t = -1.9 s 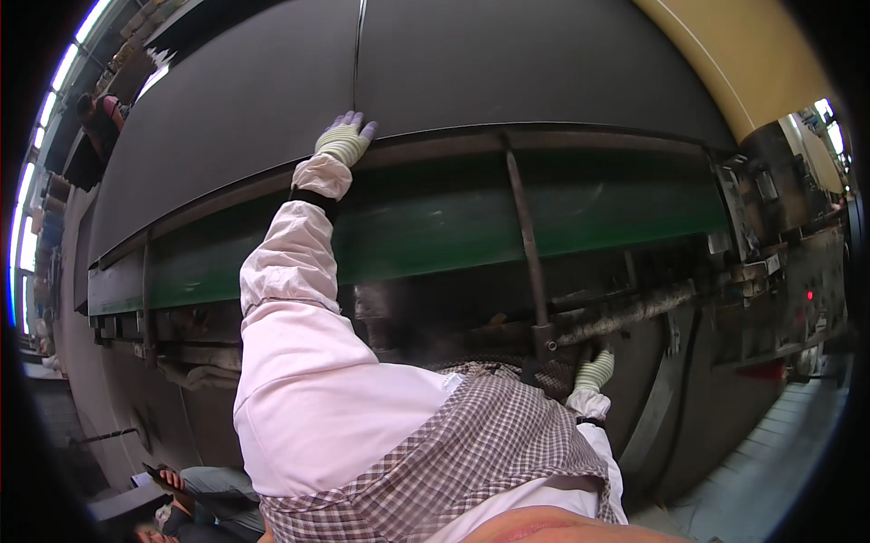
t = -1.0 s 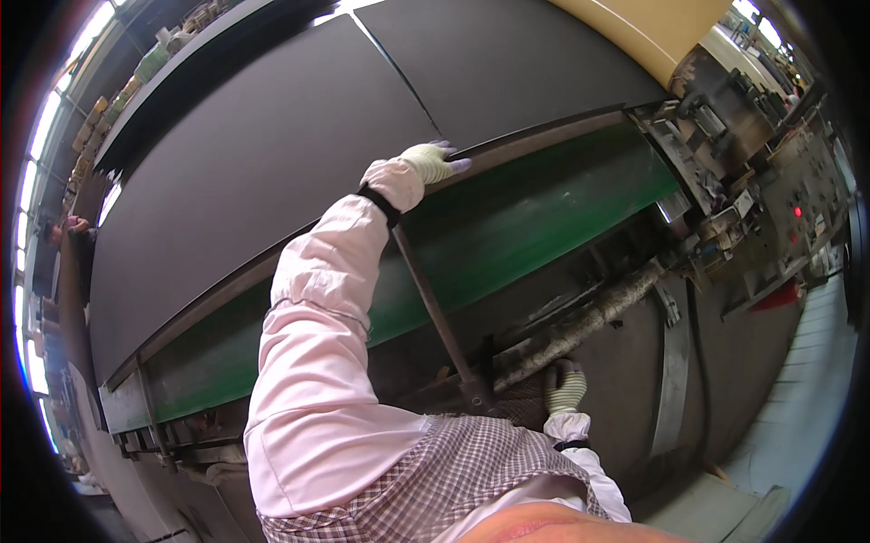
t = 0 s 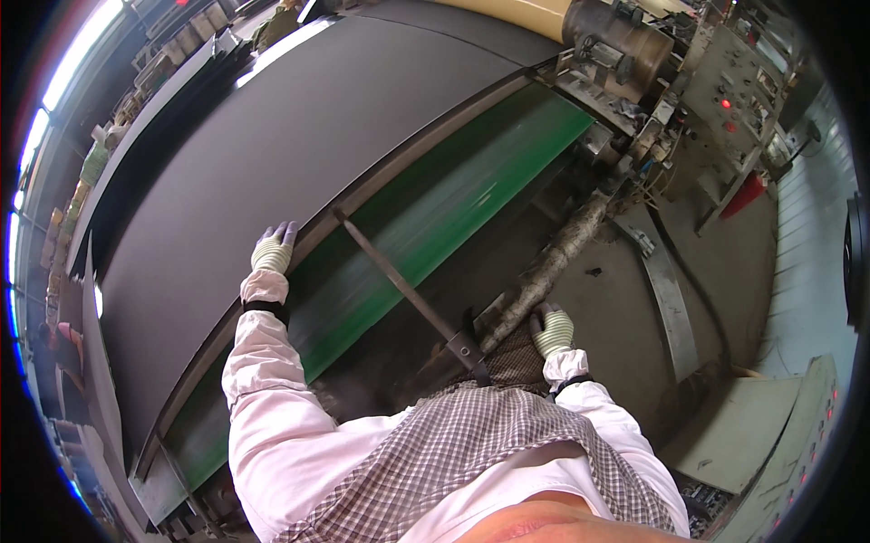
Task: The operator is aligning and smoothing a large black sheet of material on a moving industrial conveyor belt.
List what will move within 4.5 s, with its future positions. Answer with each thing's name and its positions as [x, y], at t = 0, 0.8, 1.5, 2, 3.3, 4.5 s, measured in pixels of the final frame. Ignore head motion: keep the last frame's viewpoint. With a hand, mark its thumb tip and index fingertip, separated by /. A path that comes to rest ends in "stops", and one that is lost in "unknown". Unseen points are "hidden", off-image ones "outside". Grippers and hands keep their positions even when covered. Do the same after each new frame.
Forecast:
large black sheet: [292, 156] [359, 81] [375, 81] [375, 81] [375, 81] hidden
large black sheet: hidden [105, 358] hidden hidden [195, 228] [291, 134]
left hand: [293, 230]/[285, 222] [408, 141]/[392, 127] unknown
right hand: [534, 320]/[539, 311] [533, 316]/[538, 310] outside outside [522, 317]/[520, 314] [522, 326]/[528, 318]

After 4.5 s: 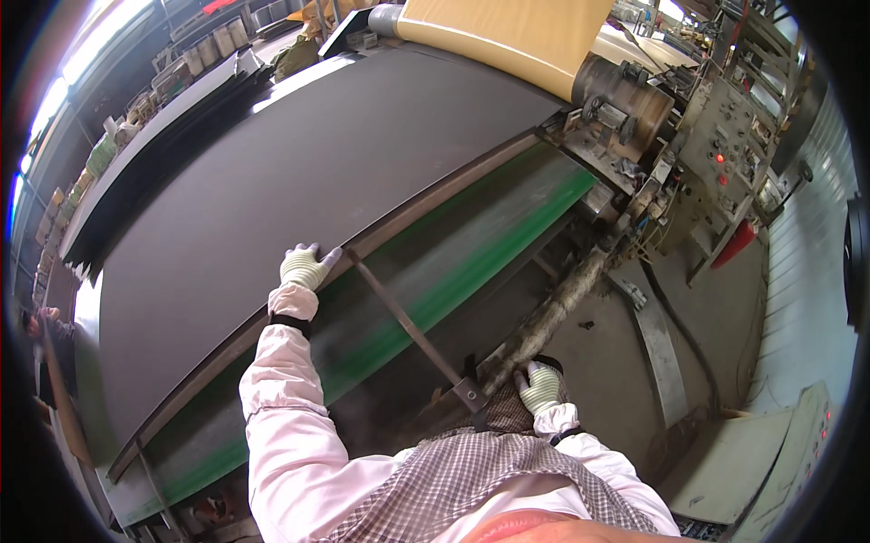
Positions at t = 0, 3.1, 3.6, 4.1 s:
large black sheet: [313, 170] [432, 111] [432, 111] hidden
large black sheet: hidden [213, 259] [232, 245] [330, 166]
left hand: [338, 251]/[315, 246] [241, 308]/[229, 317] [255, 301]/[244, 308] [345, 252]/[328, 253]

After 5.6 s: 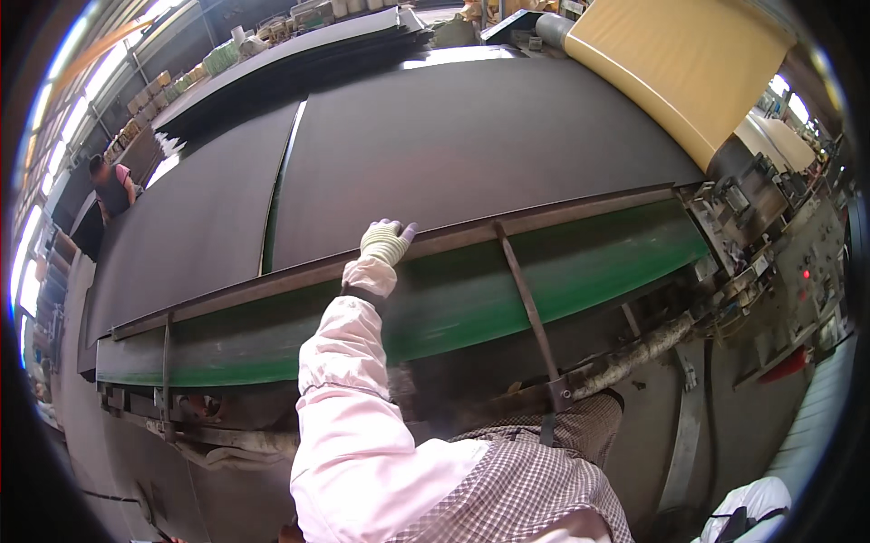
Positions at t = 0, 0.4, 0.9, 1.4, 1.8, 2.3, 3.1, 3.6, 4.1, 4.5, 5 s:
large black sheet: [476, 136] [520, 138] [641, 126] [641, 126] [641, 126] [641, 126] hidden hidden hidden hidden hidden
large black sheet: [190, 217] [237, 197] [333, 154] [422, 143] [424, 145] [492, 149] [574, 122] [572, 147] [426, 162] [492, 135] [690, 132]
large black sheet: hidden hidden hidden hidden hidden hidden [185, 211] [185, 211] [185, 211] [221, 187] [297, 172]
left hand: [409, 226]/[394, 223] [357, 235]/[332, 223] [463, 211]/[440, 210] [455, 204]/[443, 187] [359, 232]/[341, 236] [350, 232]/[337, 232] [524, 207]/[496, 208] [460, 222]/[453, 203] [403, 224]/[382, 222] [347, 238]/[331, 226] [439, 218]/[426, 215]

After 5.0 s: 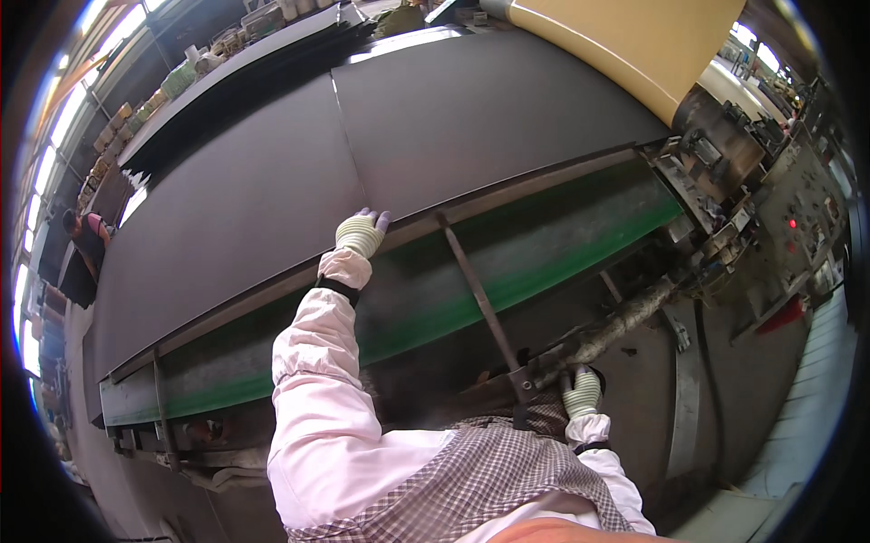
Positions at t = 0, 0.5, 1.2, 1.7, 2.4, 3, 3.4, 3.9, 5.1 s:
large black sheet: [224, 204] [307, 170] [368, 140] [398, 121] [454, 123] [373, 151] [395, 144] [465, 124] [465, 124]
large black sheet: hidden hidden hidden [137, 237] [137, 237] [137, 237] [137, 237] [195, 226] [351, 144]
left hand: [384, 215]/[374, 213] [477, 193]/[461, 185] [335, 232]/[320, 229] [446, 204]/[422, 203] [542, 179]/[525, 168] [310, 239]/[293, 240] [300, 239]/[279, 228] [332, 232]/[320, 224] [293, 238]/[280, 240]

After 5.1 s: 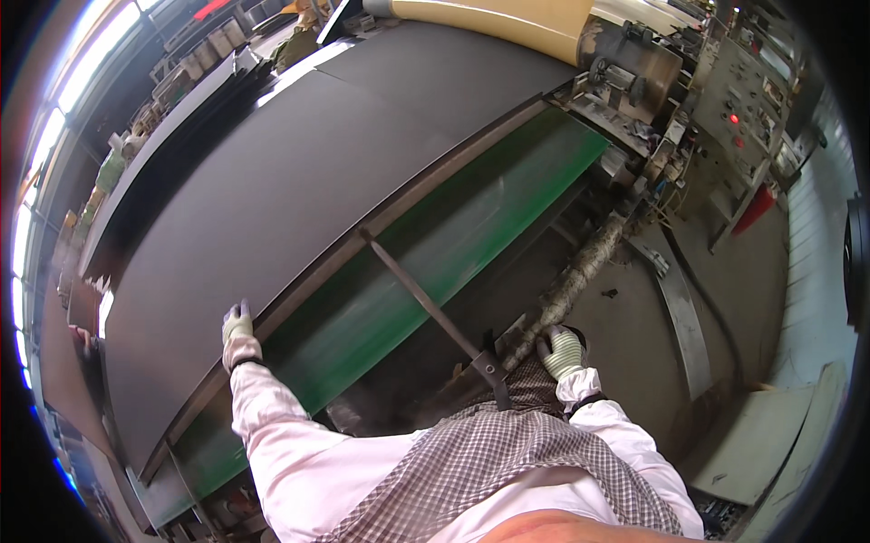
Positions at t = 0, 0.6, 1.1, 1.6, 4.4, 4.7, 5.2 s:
large black sheet: [258, 197] [296, 159] [337, 136] [333, 140] [469, 63] [469, 63] hidden
large black sheet: hidden hidden [121, 326] [121, 326] [260, 190] [280, 172] [332, 143]
left hand: [248, 295]/[238, 301] [342, 241]/[324, 239] [430, 179]/[406, 180] [381, 204]/[372, 192] [266, 290]/[259, 293] [301, 261]/[291, 265] [395, 194]/[371, 207]

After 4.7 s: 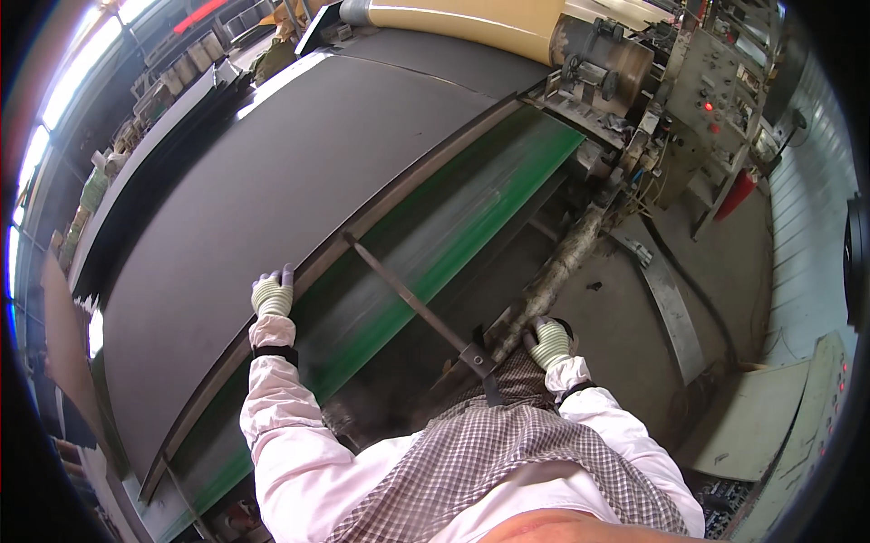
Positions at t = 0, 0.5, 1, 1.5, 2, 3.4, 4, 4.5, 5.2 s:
large black sheet: [265, 176] [314, 148] [338, 145] [262, 209] [285, 196] [402, 93] [402, 93] [402, 93] hidden
large black sheet: hidden [119, 335] [119, 335] [119, 335] [119, 335] [214, 233] [249, 190] [286, 162] [350, 114]
left hand: [287, 268]/[277, 273] [376, 198]/[353, 212] [416, 165]/[404, 168] [247, 306]/[237, 308] [244, 297]/[223, 296] [301, 237]/[284, 229] [272, 275]/[262, 282] [283, 267]/[275, 273] [398, 178]/[379, 193]

